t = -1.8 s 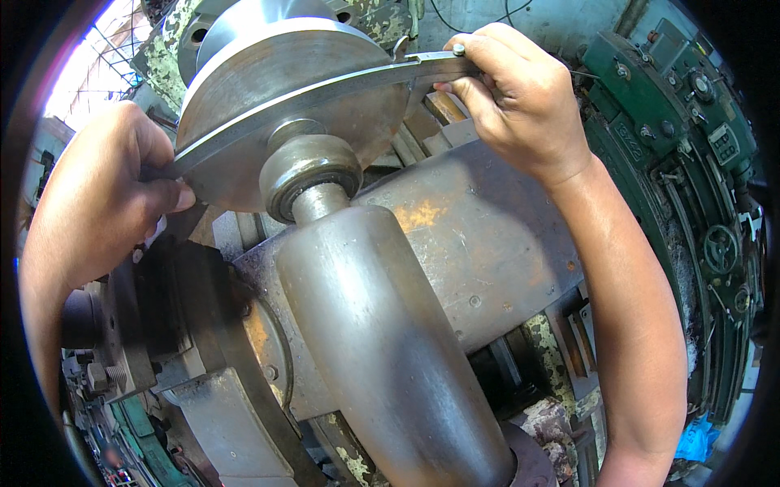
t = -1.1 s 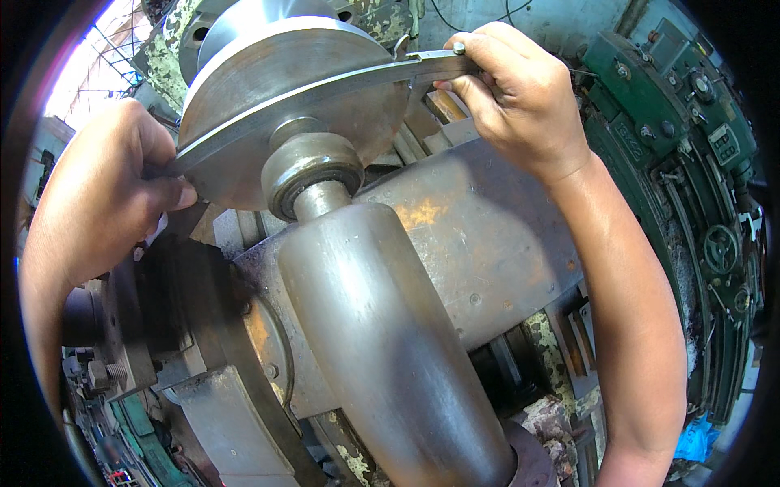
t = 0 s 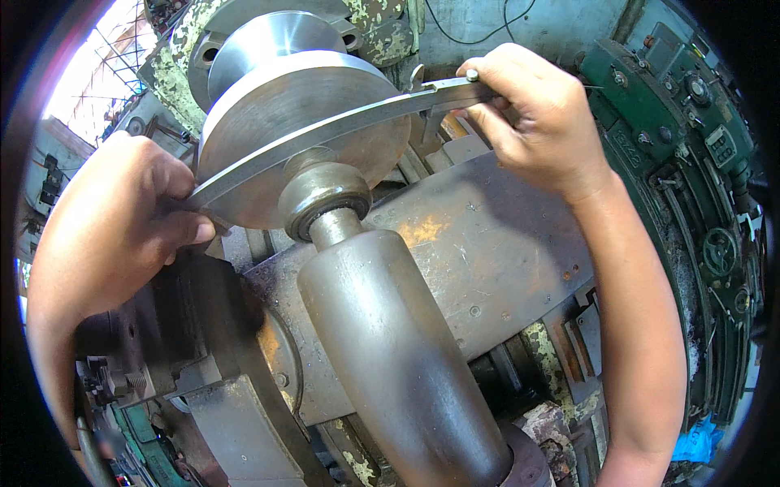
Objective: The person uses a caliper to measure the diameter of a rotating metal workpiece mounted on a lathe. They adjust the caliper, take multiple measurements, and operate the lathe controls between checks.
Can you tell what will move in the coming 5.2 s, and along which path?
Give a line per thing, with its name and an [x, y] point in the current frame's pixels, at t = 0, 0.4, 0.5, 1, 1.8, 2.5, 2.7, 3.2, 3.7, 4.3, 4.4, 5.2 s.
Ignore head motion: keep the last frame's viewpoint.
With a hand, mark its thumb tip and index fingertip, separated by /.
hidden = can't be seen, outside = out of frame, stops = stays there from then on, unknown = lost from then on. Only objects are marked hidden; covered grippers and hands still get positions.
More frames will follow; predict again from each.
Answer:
steel vernier caliper: [346, 122] [359, 142] [366, 127] [360, 112] [356, 111] [365, 85] [368, 68] [375, 42] [368, 48] [365, 49] [345, 40] hidden
left hand: [190, 235]/[182, 232] [176, 235]/[152, 223] [171, 225]/[142, 213] [170, 189]/[130, 183] [173, 183]/[127, 185] [150, 161]/[144, 170] [148, 152]/[144, 158] [141, 130]/[130, 140] [139, 137]/[129, 144] [142, 129]/[137, 132] [138, 112]/[129, 117] outside/[130, 482]
right hand: [470, 106]/[468, 76] [530, 149]/[531, 99] [541, 140]/[542, 85] [525, 143]/[540, 91] [527, 140]/[541, 87] [501, 94]/[548, 82] [531, 75]/[558, 29] [585, 79]/outside [571, 80]/outside [562, 81]/[568, 14] [561, 97]/[575, 36] unknown

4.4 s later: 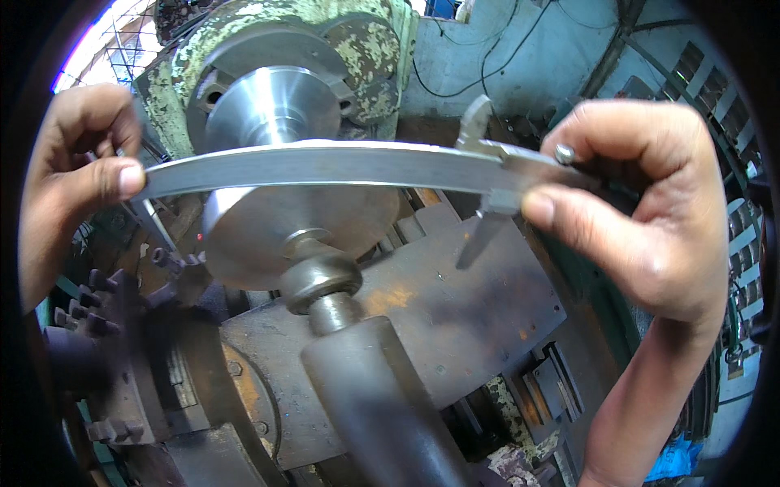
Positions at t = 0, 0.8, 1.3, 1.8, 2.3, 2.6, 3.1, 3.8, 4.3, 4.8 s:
steel vernier caliper: [380, 164] outside outside outside outside stops
left hand: [147, 161]/[135, 161] outside outside outside outside outside outside outside outside outside

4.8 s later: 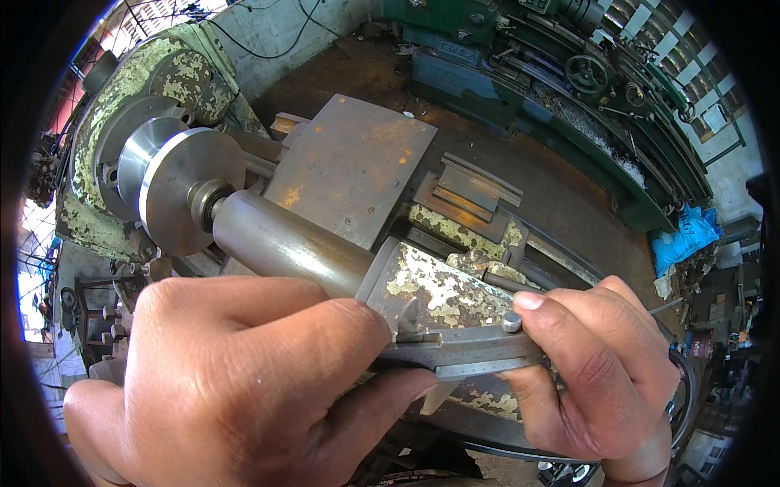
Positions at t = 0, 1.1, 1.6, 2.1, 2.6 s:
steel vernier caliper: [405, 354] [403, 353] [404, 353] [387, 331] [196, 111]
right hand: [503, 347]/[522, 297] [500, 352]/[526, 296] [501, 353]/[523, 294] [520, 325]/[537, 268] [342, 62]/[327, 26]

